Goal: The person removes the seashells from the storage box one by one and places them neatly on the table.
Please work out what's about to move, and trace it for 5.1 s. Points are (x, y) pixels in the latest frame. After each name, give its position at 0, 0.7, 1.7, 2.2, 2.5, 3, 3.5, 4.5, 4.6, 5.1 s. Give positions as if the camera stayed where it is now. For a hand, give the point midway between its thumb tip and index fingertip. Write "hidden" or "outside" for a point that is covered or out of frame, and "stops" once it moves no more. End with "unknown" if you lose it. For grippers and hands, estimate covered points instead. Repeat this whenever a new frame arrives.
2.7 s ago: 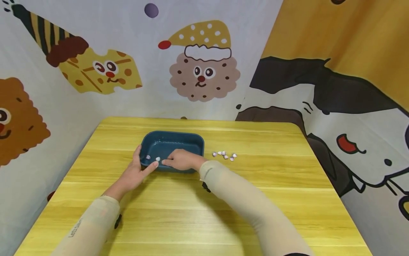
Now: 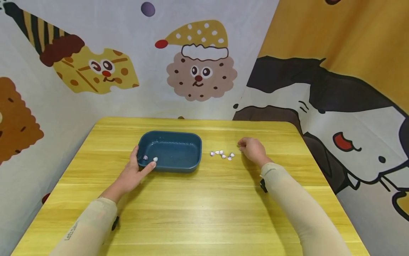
small white and purple seashell: (155, 159) (155, 159) (155, 159) (155, 159) hidden hidden hidden (169, 161) (173, 156) (251, 154)
right hand: (241, 146) (221, 143) (200, 147) (178, 151) (150, 159) (156, 164) (159, 165) (170, 163) (176, 157) (252, 153)

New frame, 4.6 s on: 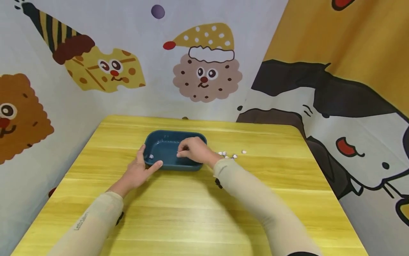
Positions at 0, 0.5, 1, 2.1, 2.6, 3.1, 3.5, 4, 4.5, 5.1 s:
small white and purple seashell: (178, 155) (253, 155) hidden (253, 154) stops
small purplish seashell: (151, 156) (151, 156) (151, 156) hidden (261, 153) (259, 153) stops
right hand: (180, 156) (254, 154) (239, 146) unknown

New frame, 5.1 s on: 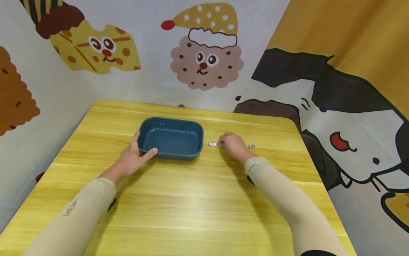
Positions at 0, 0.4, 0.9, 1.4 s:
right hand: (219, 146) (223, 148) (230, 143) unknown

